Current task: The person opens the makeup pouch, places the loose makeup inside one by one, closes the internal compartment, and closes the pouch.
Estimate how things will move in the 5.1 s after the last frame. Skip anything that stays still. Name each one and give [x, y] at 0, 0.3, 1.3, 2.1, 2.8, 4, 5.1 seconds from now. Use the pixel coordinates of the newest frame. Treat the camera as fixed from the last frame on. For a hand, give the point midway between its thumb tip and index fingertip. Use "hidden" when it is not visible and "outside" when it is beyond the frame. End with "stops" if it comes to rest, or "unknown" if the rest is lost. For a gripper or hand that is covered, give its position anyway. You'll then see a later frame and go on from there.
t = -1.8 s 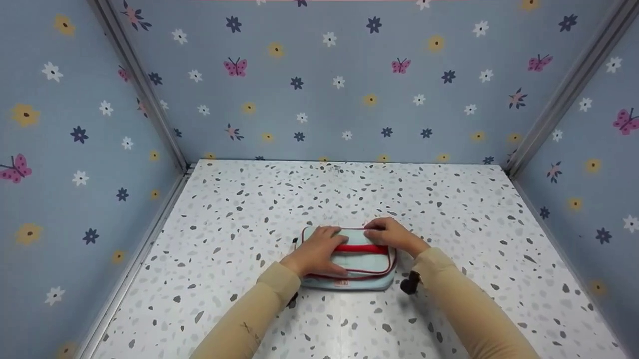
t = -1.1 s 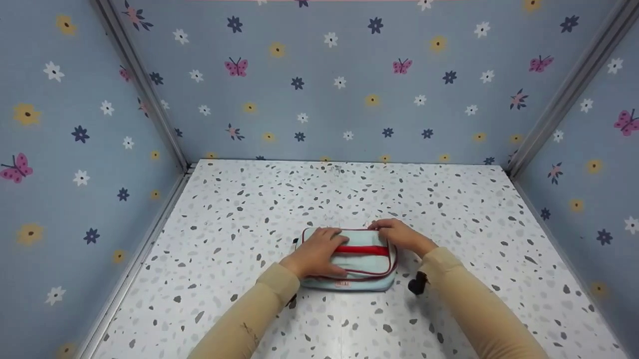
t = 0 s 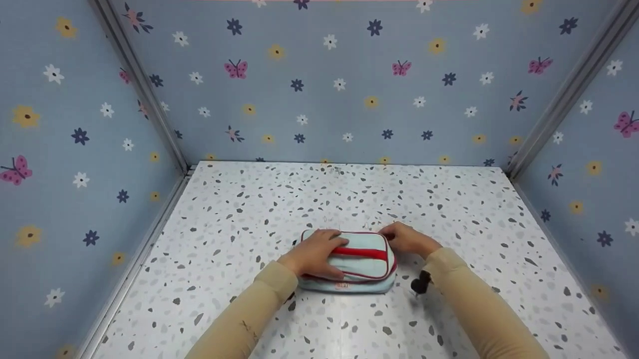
left hand: [340, 252] [340, 253] [341, 253] [341, 250] [344, 252] [358, 249] [362, 247]
right hand: [372, 237] [374, 236] [387, 239] [393, 246] [395, 254] [393, 242] [396, 249]

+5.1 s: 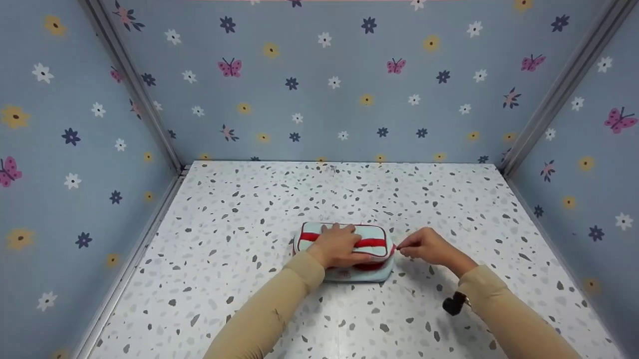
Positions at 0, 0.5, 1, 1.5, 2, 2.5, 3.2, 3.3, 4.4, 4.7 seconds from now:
left hand: [358, 245] [361, 242] [360, 244] [343, 242] [342, 242] [343, 241] [342, 242] [342, 242] [346, 253] [346, 256]
right hand: [392, 246] [387, 260] [377, 268] [381, 267] [378, 271] [362, 270] [364, 254] [366, 247] [362, 247] [361, 243]

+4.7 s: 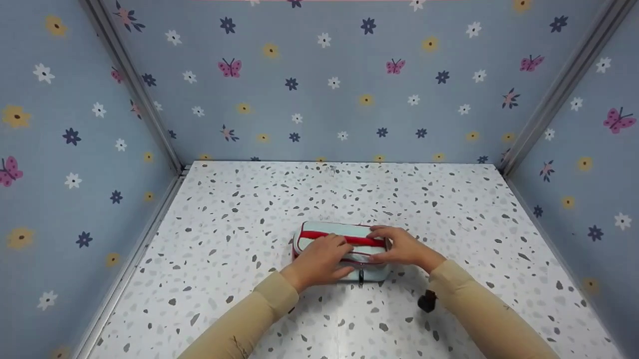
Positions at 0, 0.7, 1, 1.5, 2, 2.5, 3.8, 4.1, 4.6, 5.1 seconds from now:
left hand: [345, 256] [352, 261] [354, 262] [350, 259] [349, 257] [347, 263] [315, 267] [303, 266] [293, 264] [283, 260]

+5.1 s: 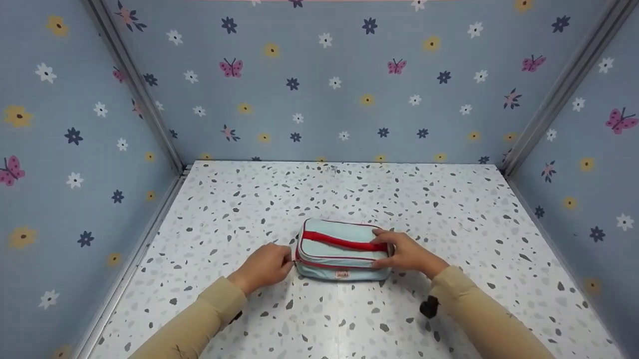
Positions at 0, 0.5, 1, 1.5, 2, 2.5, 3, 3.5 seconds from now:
left hand: [284, 260] [279, 252] [279, 244] [280, 236] [283, 229] [289, 220] [291, 216] [297, 225]

